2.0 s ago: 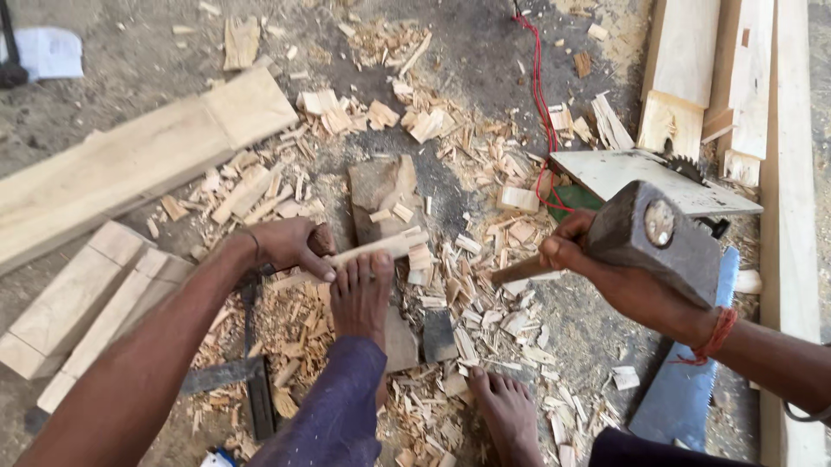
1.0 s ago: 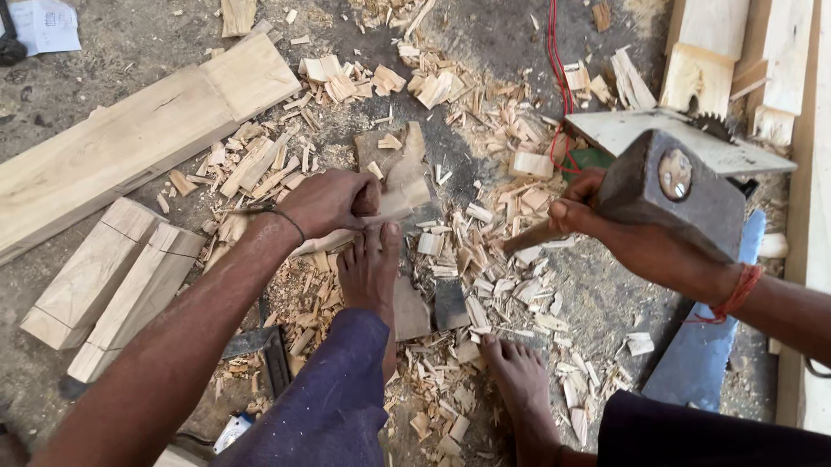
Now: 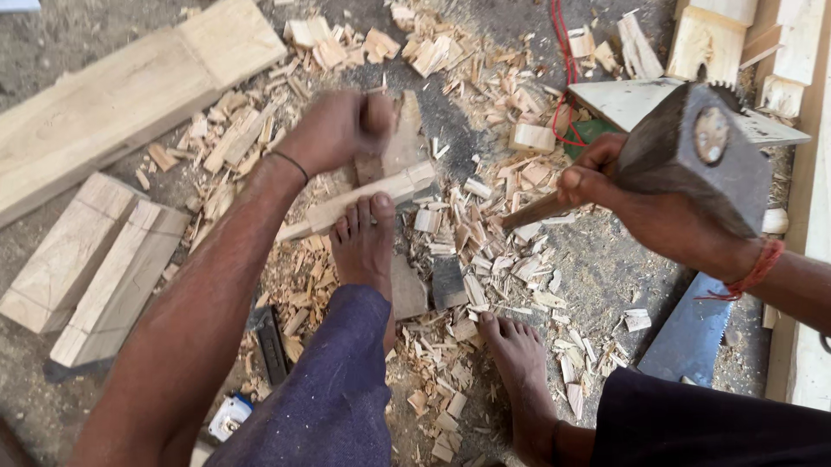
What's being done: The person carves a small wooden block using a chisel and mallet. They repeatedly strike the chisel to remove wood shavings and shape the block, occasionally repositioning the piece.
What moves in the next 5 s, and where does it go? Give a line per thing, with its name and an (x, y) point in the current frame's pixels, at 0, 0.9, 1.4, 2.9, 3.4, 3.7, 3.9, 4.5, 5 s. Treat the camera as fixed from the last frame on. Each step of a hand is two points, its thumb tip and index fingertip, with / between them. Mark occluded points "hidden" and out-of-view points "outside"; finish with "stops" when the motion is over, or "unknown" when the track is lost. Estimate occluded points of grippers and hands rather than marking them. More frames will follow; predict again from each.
adze hammer with wooden handle: (656, 169) (644, 152) (545, 113) (589, 115) (639, 89) (575, 113) (548, 127) (548, 262) (530, 274)
wide chisel with brown wooden handle: (377, 119) (452, 86) (438, 105) (468, 98) (470, 96) (456, 110) (450, 116) (299, 109) (486, 75)
left hand: (393, 137)/(387, 109) (491, 107)/(464, 76) (482, 135)/(469, 92) (506, 125)/(484, 95) (503, 129)/(486, 100) (492, 140)/(481, 117) (484, 153)/(474, 130) (352, 96)/(332, 90) (581, 122)/(510, 86)
right hand: (567, 179)/(567, 191) (568, 166)/(568, 183) (545, 143)/(542, 124) (550, 133)/(585, 173) (567, 91)/(577, 122) (542, 142)/(548, 106) (541, 155)/(538, 146) (526, 273)/(539, 279) (520, 174)/(479, 97)

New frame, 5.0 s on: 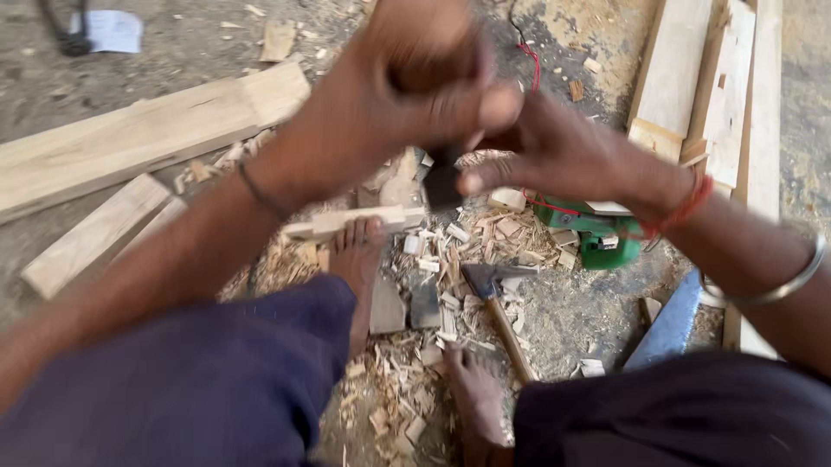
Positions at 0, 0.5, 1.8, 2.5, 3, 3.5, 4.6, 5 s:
small wooden block with tenon ends: (357, 222) (357, 222) (352, 262) (362, 273) (365, 269) (364, 269) (367, 271) (369, 273)
wide chisel with brown wooden handle: (439, 97) (489, 123) (433, 145) (432, 144) (437, 144) (432, 150) (435, 146) (446, 141)
left hand: (483, 123)/(455, 110) (381, 171)/(369, 120) (363, 264)/(368, 224) (373, 266)/(356, 253) (375, 264)/(359, 250) (376, 263)/(363, 247) (377, 263)/(365, 242) (379, 268)/(364, 255)
right hand: (470, 181)/(451, 134) (470, 106)/(469, 132) (475, 100)/(439, 126) (470, 122)/(433, 143) (477, 122)/(429, 143) (485, 120)/(437, 142) (473, 124)/(426, 144) (478, 124)/(430, 144)

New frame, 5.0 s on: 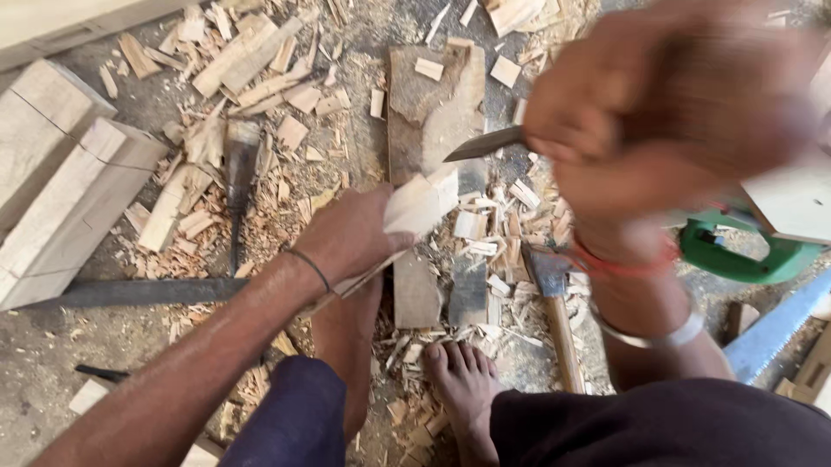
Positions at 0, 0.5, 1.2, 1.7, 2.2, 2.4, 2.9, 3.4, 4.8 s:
wide chisel with brown wooden handle: (604, 123) (602, 139) (664, 145) (547, 155) (531, 155) (626, 156) (529, 150) (540, 142) (488, 180)
left hand: (412, 240)/(390, 211) (414, 244)/(391, 210) (411, 248)/(387, 211) (413, 254)/(401, 195) (414, 255)/(401, 197) (415, 251)/(396, 209) (410, 254)/(385, 210) (403, 256)/(375, 207) (406, 254)/(385, 212)
right hand: (714, 114)/(558, 111) (672, 80)/(550, 114) (640, 140)/(532, 135) (651, 125)/(549, 129) (626, 118)/(552, 169) (740, 143)/(590, 159) (633, 124)/(540, 157) (579, 112)/(520, 159) (551, 134)/(514, 165)

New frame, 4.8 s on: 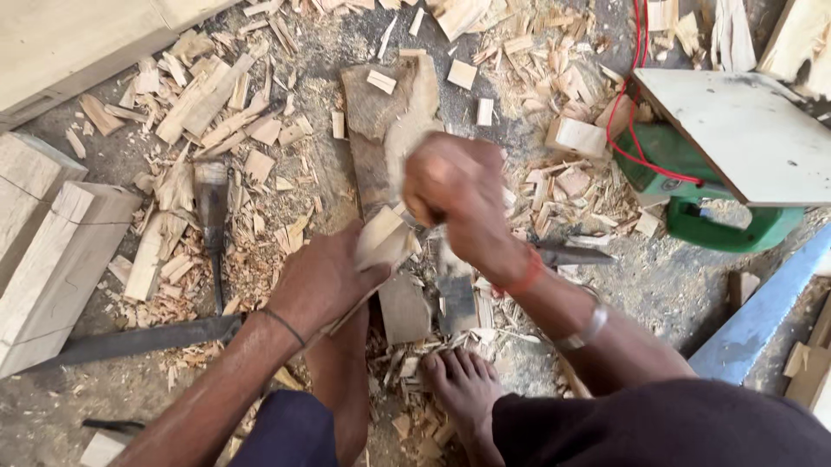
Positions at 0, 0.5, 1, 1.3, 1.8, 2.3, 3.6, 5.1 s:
wide chisel with brown wooden handle: (435, 195) (517, 158) (555, 154) (554, 158) (480, 168) (470, 178) (466, 184) (486, 192)
left hand: (388, 269)/(363, 230) (388, 273)/(360, 237) (387, 268)/(363, 232) (386, 268)/(363, 238) (388, 272)/(361, 233) (386, 271)/(361, 228) (386, 271)/(362, 235) (351, 301)/(357, 240)
right hand: (485, 143)/(463, 175) (525, 120)/(492, 153) (434, 364)/(432, 346) (442, 372)/(436, 347) (426, 214)/(415, 173) (489, 179)/(458, 154) (468, 167)/(442, 192) (506, 188)/(463, 197)

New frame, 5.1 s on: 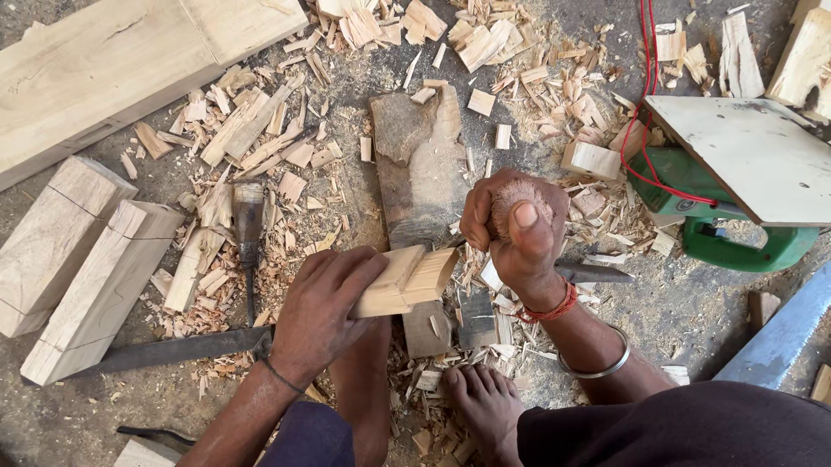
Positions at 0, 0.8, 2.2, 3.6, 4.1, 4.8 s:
small wooden block with tenon ends: (387, 283) (362, 253) (392, 269) (402, 273) (397, 277) (395, 280)
wide chisel with brown wooden handle: (509, 211) (507, 213) (599, 175) (536, 185) (632, 178) (591, 168)
left hand: (374, 316)/(382, 257) (385, 274)/(355, 210) (409, 282)/(388, 244) (409, 290)/(390, 237) (408, 293)/(386, 243) (413, 296)/(388, 243)
right hand: (529, 207)/(486, 216) (540, 199)/(497, 213) (629, 152)/(555, 174) (580, 201)/(494, 196) (614, 188)/(543, 196) (448, 298)/(455, 283)

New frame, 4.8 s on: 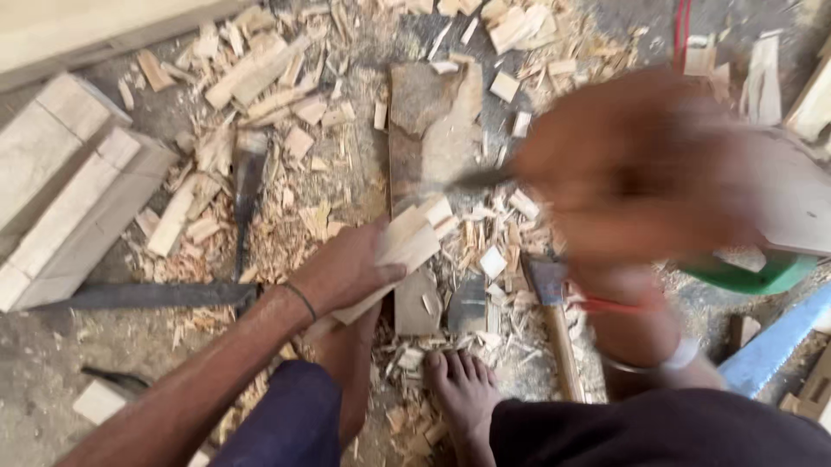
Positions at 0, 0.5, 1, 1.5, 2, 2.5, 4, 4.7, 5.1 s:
wide chisel with brown wooden handle: (610, 166) (606, 171) (504, 187) (547, 171) (542, 191) (511, 190) (559, 152) (567, 180) (485, 198)
right hand: (445, 279)/(453, 265) (440, 279)/(447, 260) (512, 199)/(487, 173) (562, 180)/(541, 156) (532, 183)/(513, 210) (554, 188)/(501, 206) (551, 151)/(509, 146) (590, 158)/(518, 188) (520, 193)/(488, 192)

